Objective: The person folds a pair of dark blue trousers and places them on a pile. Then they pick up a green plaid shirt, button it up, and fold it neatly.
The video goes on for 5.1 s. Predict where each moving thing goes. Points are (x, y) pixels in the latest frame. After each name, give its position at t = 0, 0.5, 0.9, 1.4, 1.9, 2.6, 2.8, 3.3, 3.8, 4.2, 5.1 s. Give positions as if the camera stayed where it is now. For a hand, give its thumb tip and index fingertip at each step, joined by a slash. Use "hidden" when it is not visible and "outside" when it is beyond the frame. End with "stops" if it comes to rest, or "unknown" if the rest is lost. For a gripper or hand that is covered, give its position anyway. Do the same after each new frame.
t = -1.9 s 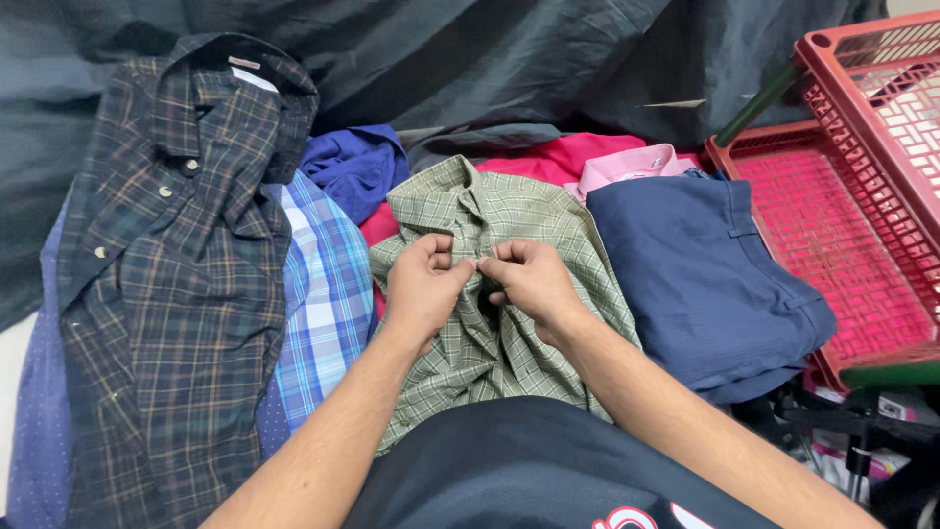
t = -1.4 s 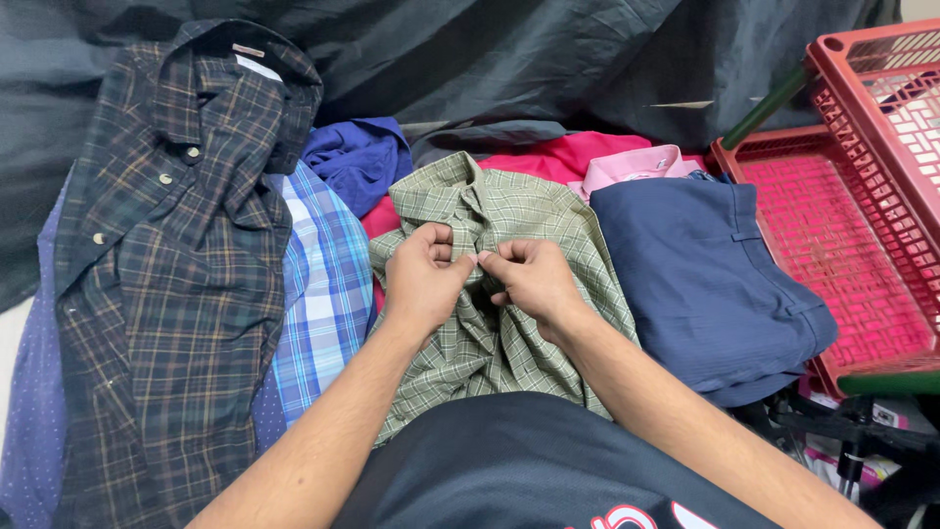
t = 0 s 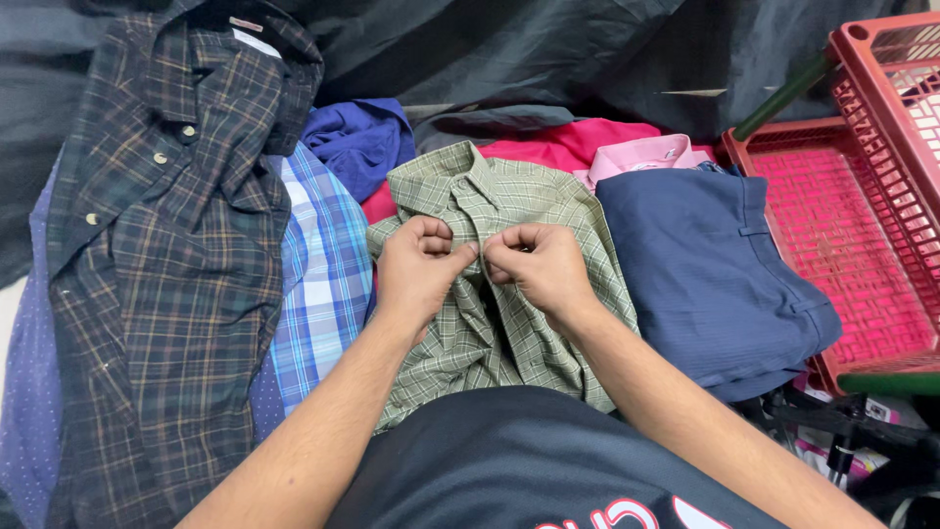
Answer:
left hand: (474, 248)/(453, 240) (469, 250)/(475, 259) (472, 245)/(478, 264) (479, 250)/(479, 269) (472, 264)/(480, 244) (474, 258)/(472, 256) (492, 260)/(476, 258) (496, 271)/(474, 252) (485, 262)/(475, 250) (480, 252)/(467, 244) (480, 274)/(479, 237)
right hand: (488, 246)/(486, 252) (488, 251)/(489, 253) (482, 254)/(488, 249) (497, 248)/(493, 255) (482, 247)/(489, 244) (513, 226)/(509, 217) (515, 227)/(513, 216) (497, 250)/(506, 232) (500, 275)/(509, 270) (506, 281)/(526, 304) (497, 269)/(504, 253)

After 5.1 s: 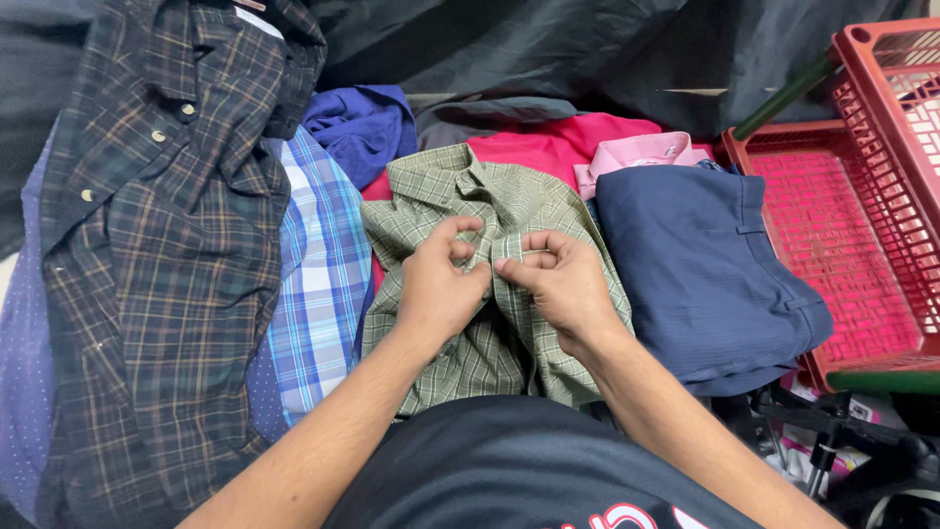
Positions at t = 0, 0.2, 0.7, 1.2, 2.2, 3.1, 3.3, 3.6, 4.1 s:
left hand: (484, 267)/(484, 231) (499, 267)/(496, 250) (496, 271)/(484, 275) (484, 267)/(470, 248) (484, 277)/(482, 240) (475, 264)/(472, 230) (476, 261)/(475, 229) (480, 267)/(483, 234) (479, 270)/(484, 238)

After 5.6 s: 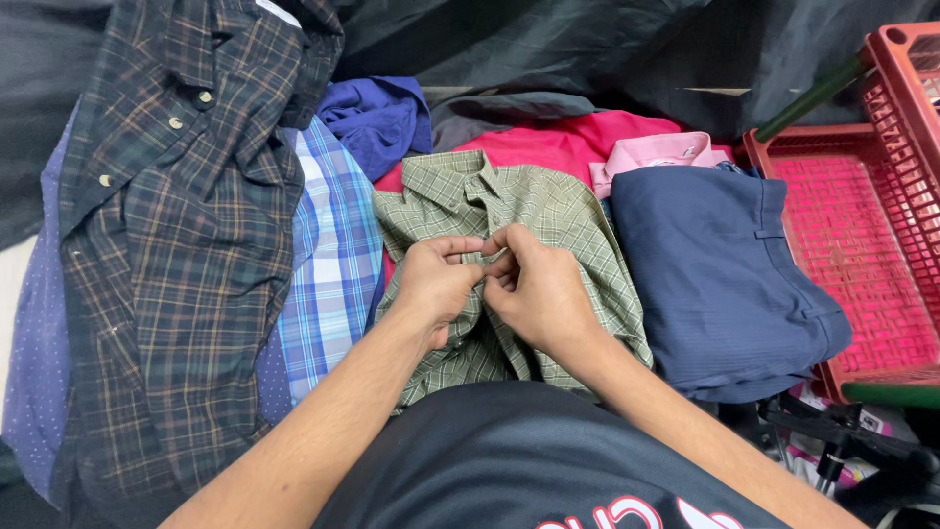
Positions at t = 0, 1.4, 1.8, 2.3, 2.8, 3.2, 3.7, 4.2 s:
left hand: (483, 272)/(481, 245) (482, 285)/(488, 242) (488, 262)/(471, 239) (479, 267)/(474, 247) (494, 301)/(474, 284) (476, 282)/(470, 278) (465, 331)/(457, 310) (418, 336)/(425, 315)
right hand: (492, 280)/(492, 250) (501, 270)/(506, 258) (491, 296)/(506, 282) (513, 275)/(519, 271) (516, 269)/(516, 280) (520, 285)/(517, 269) (539, 278)/(548, 280) (534, 294)/(556, 321)

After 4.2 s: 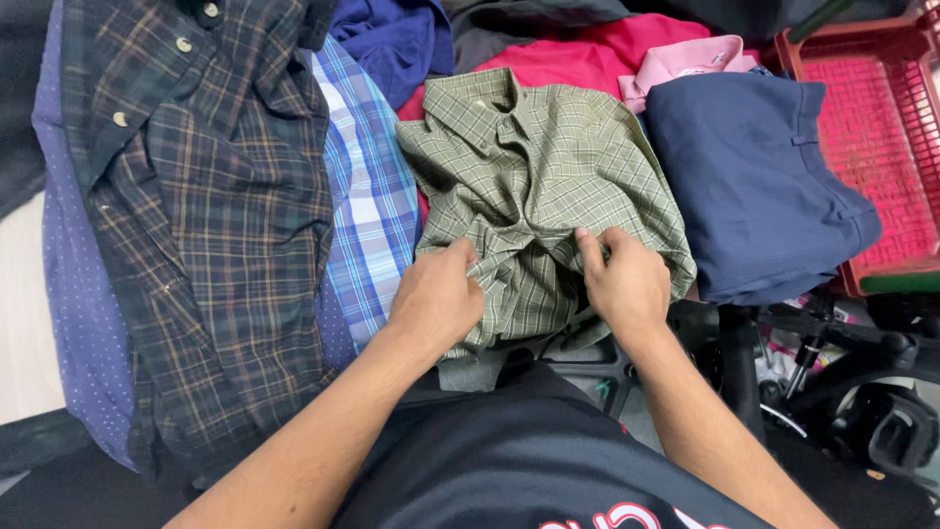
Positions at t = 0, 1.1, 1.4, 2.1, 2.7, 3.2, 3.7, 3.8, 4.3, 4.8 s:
green plaid shirt: (532, 217) (562, 235) (567, 236) (571, 244) (569, 244) (574, 246) (577, 253) (577, 255) (574, 254) (566, 256)
left hand: (464, 279)/(467, 258) (552, 298)/(553, 271) (561, 294)/(553, 270) (565, 287)/(560, 268) (552, 292)/(543, 278) (548, 287)/(538, 280) (554, 287)/(539, 286) (553, 287)/(539, 287) (558, 287)/(541, 277) (529, 285)/(520, 279)
right hand: (580, 231)/(600, 259) (563, 285)/(567, 295) (571, 282)/(574, 292) (568, 279)/(572, 291) (559, 280)/(566, 294) (563, 284)/(565, 301) (577, 294)/(569, 295) (577, 294)/(570, 295) (569, 294)/(573, 284) (556, 292)/(558, 288)

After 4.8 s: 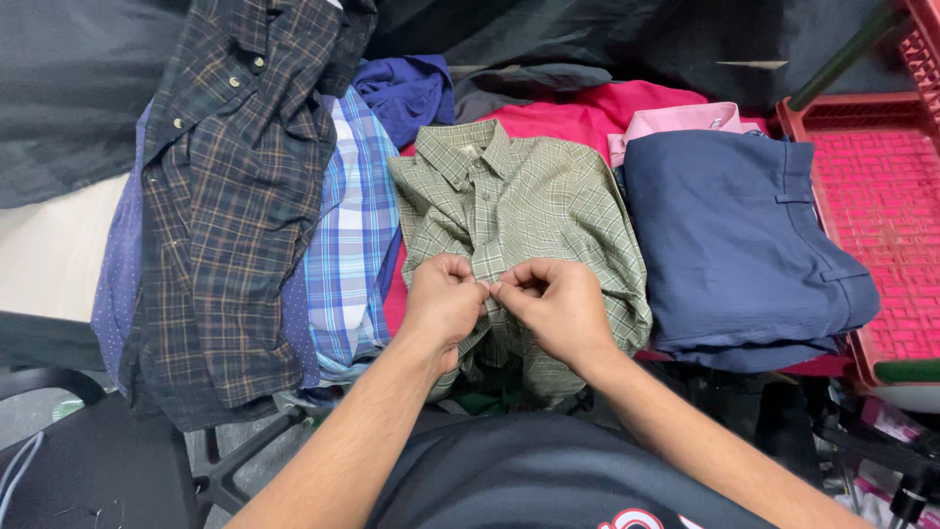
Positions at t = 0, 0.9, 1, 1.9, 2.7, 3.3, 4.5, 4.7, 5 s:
left hand: (486, 287)/(476, 279) (473, 278)/(462, 271) (476, 277)/(462, 271) (484, 283)/(462, 275) (483, 281)/(479, 268) (512, 279)/(488, 264) (510, 286)/(502, 237) (517, 265)/(509, 245) (515, 245)/(504, 234)
right hand: (497, 288)/(504, 287) (482, 277)/(478, 265) (481, 277)/(477, 264) (491, 271)/(485, 256) (498, 265)/(502, 277) (508, 257)/(512, 280) (532, 275)/(523, 253) (540, 265)/(537, 245) (556, 257)/(558, 244)

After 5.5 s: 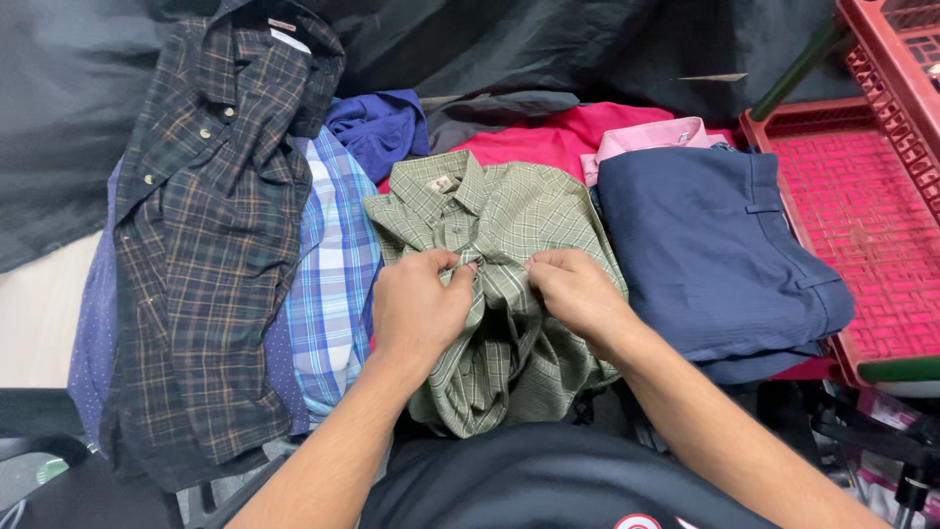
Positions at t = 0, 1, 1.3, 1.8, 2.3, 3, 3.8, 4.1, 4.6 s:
green plaid shirt: (495, 287) (492, 293) (495, 295) (485, 296) (487, 293) (480, 288) (476, 283) (479, 284) (485, 283)
left hand: (471, 261)/(455, 257) (444, 245)/(405, 220) (441, 286)/(439, 252) (486, 256)/(496, 242) (496, 268)/(491, 260) (492, 270)/(487, 264) (482, 271)/(482, 263) (481, 279)/(474, 272) (474, 285)/(466, 263)
right hand: (529, 268)/(526, 289) (544, 269)/(551, 283) (554, 245)/(561, 255) (501, 274)/(499, 280) (513, 259)/(514, 264) (504, 258)/(502, 258) (502, 279)/(501, 274) (501, 281)/(495, 283) (491, 292)/(487, 285)

